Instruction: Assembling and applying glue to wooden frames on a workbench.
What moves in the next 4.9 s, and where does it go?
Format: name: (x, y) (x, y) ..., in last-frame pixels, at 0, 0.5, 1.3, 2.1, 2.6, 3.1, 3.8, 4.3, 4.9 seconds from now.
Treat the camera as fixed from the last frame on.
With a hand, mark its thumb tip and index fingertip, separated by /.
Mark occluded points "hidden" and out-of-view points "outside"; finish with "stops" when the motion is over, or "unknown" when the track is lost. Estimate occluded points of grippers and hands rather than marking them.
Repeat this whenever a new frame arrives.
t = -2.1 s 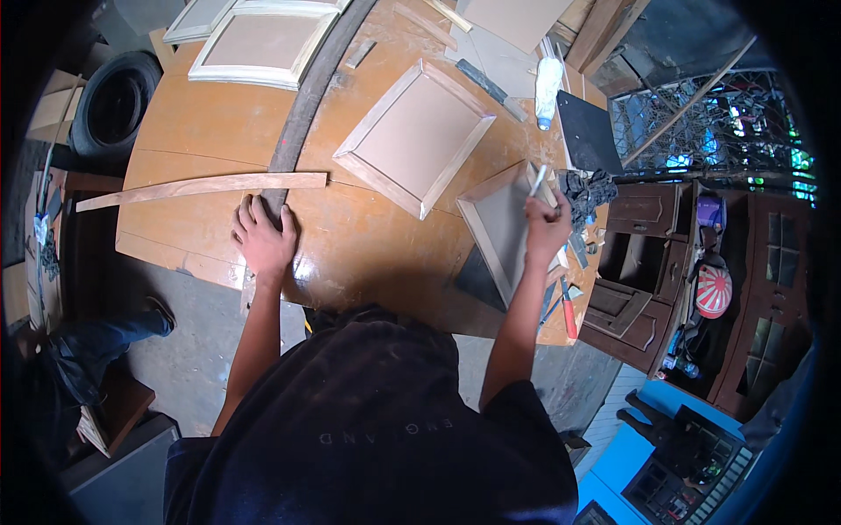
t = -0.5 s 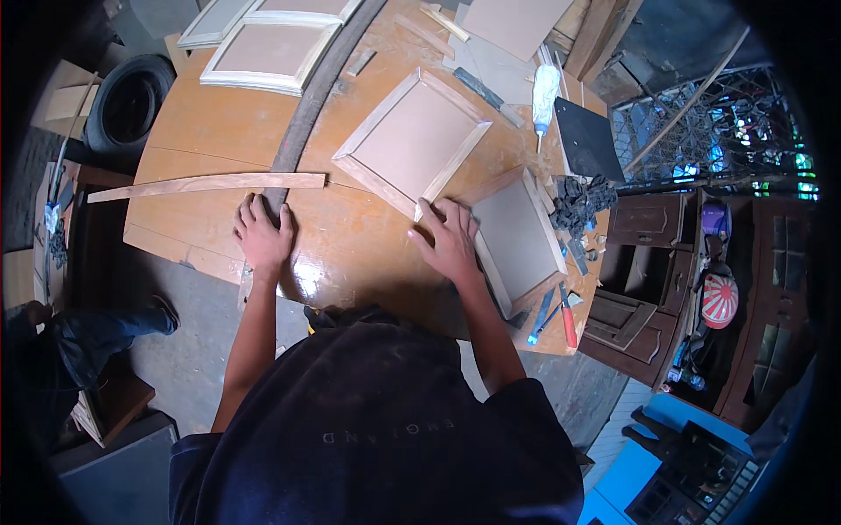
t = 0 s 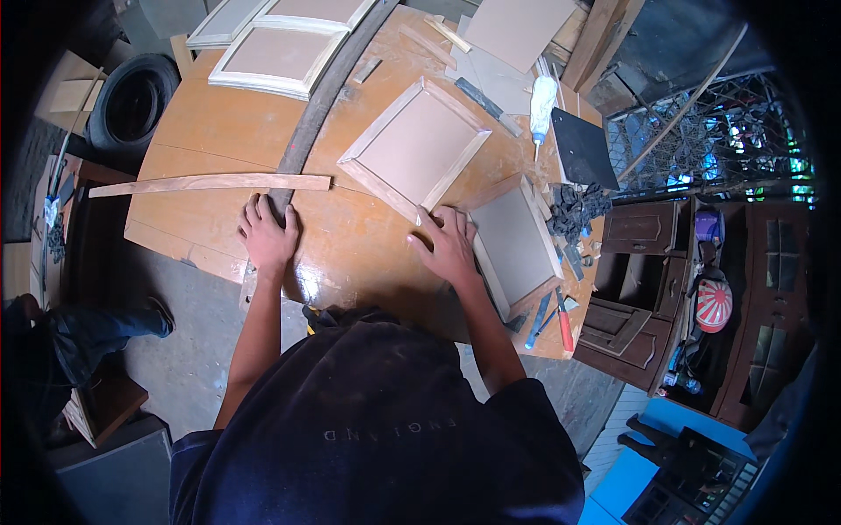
right hand: (413, 240)/(422, 211) (415, 247)/(422, 219) (419, 253)/(426, 234) (412, 255)/(420, 224) (413, 249)/(423, 221) (414, 248)/(423, 222) (416, 242)/(432, 205) (419, 249)/(428, 216) (419, 242)/(425, 210)

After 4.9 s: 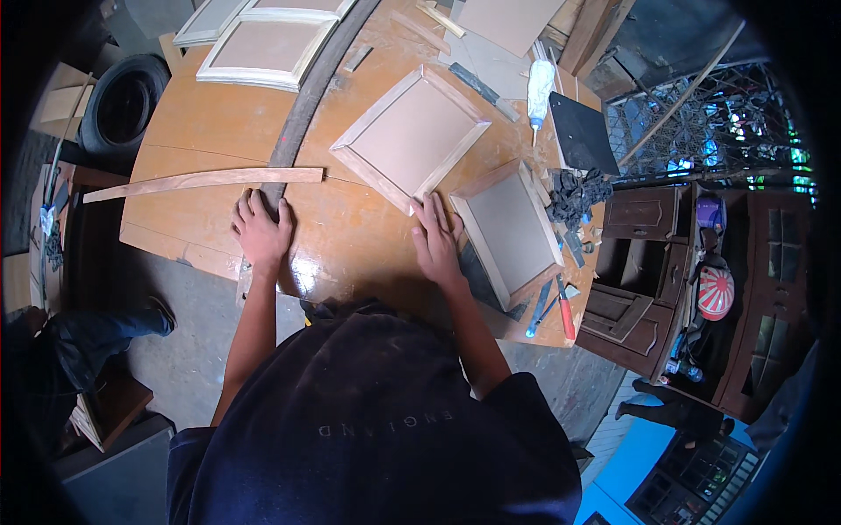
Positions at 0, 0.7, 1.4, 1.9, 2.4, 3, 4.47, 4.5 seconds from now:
right hand: (415, 230)/(421, 198) (410, 248)/(414, 214) (412, 239)/(419, 206) (403, 240)/(412, 203) (400, 238)/(411, 202) (411, 232)/(427, 195) (400, 240)/(411, 206) (400, 241)/(410, 207)

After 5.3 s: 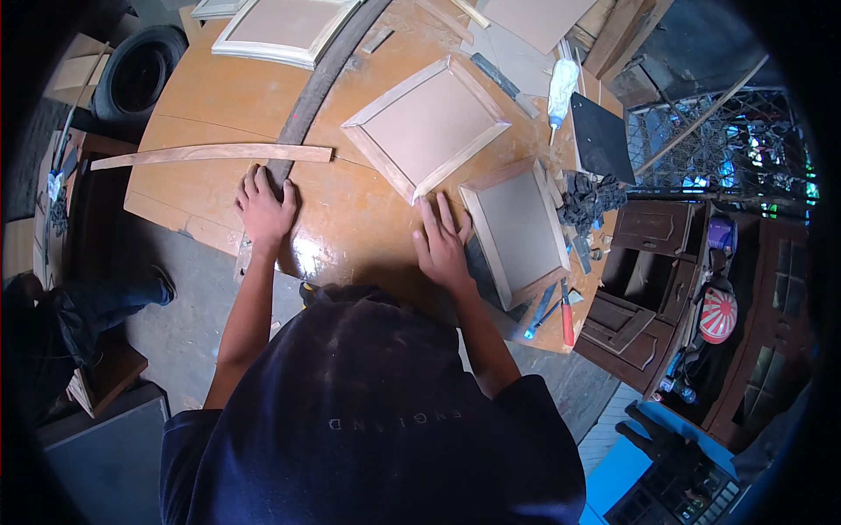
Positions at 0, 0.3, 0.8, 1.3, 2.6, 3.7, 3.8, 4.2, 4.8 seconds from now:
right hand: (417, 233)/(423, 198) (414, 235)/(419, 201) (405, 242)/(408, 206) (398, 237)/(407, 199) (398, 251)/(402, 218) (393, 245)/(400, 211) (398, 235)/(408, 201) (397, 242)/(403, 209) (444, 230)/(457, 204)

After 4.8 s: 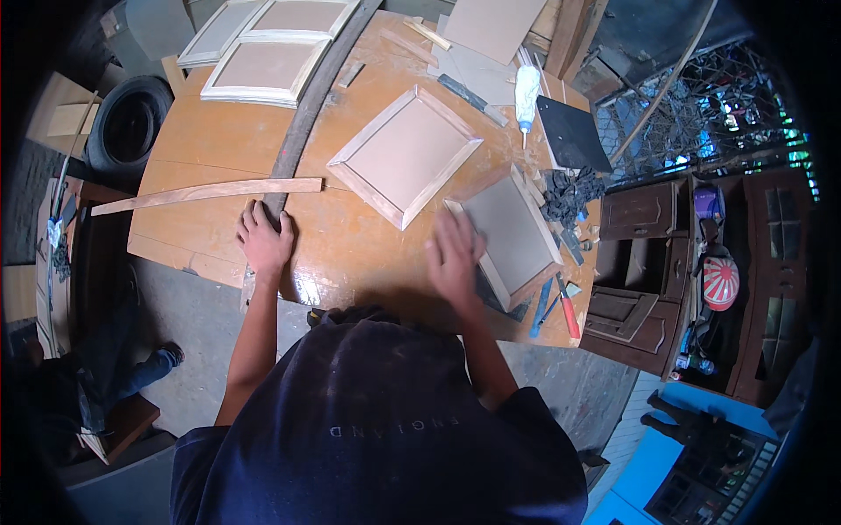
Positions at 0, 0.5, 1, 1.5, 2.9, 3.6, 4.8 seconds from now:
right hand: (434, 244)/(442, 217) (550, 205)/(566, 203) (556, 211)/(560, 211) (560, 214)/(578, 211) (510, 261)/(484, 224) (506, 252)/(466, 214) (460, 234)/(441, 230)

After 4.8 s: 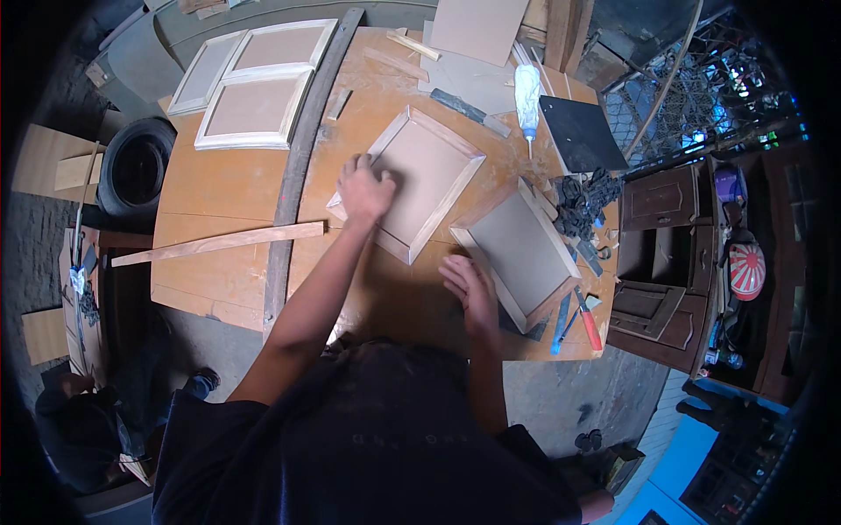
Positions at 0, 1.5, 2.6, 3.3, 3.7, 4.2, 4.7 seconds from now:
wooden frame with pinkish-tan panel: (407, 182) (283, 123) (235, 117) stops
wooden frame with grey-beige panel: (516, 255) (516, 255) (512, 247) (497, 249) (425, 248) stops
left hand: (384, 175)/(369, 156) (255, 166)/(260, 161) (232, 158)/(236, 160) (337, 219)/(336, 208) (358, 243)/(350, 220) (357, 253)/(352, 227) (359, 250)/(356, 226)
right hand: (468, 261)/(451, 256) (521, 265)/(517, 256) (555, 260)/(565, 255) (554, 263)/(564, 266) (488, 233)/(498, 225) (523, 153)/(529, 154) (530, 157)/(531, 155)

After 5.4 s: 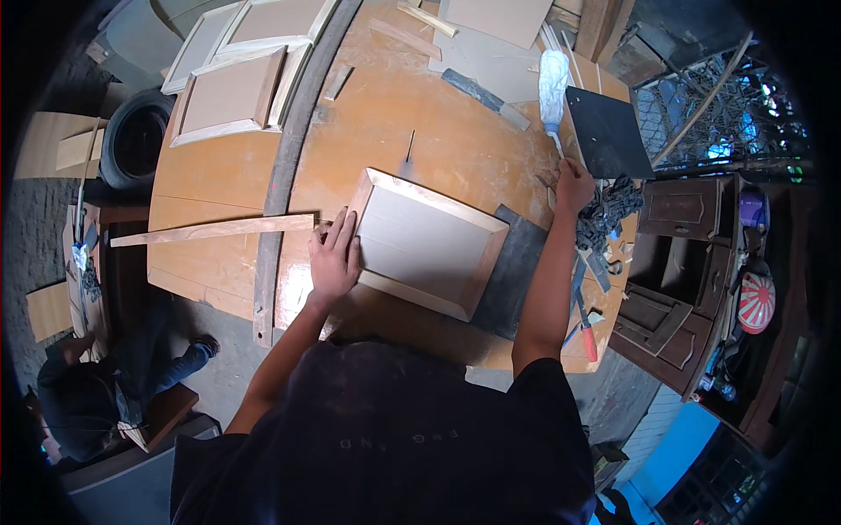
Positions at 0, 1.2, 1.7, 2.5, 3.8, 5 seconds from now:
wooden frame with grey-beige panel: (423, 244) (424, 236) (425, 235) (404, 233) stops
small white glue applicator stick: (559, 148) (514, 257) (525, 293) (455, 329) (421, 325) (423, 330)
left hand: (356, 241)/(352, 214) (339, 248)/(335, 241) (331, 251)/(358, 242) (395, 315)/(402, 296) (384, 310)/(399, 303) (381, 308)/(399, 300)
right hand: (562, 161)/(563, 159) (517, 273)/(517, 264) (523, 307)/(523, 298) (460, 344)/(462, 334) (426, 341)/(430, 335) (427, 345)/(431, 340)

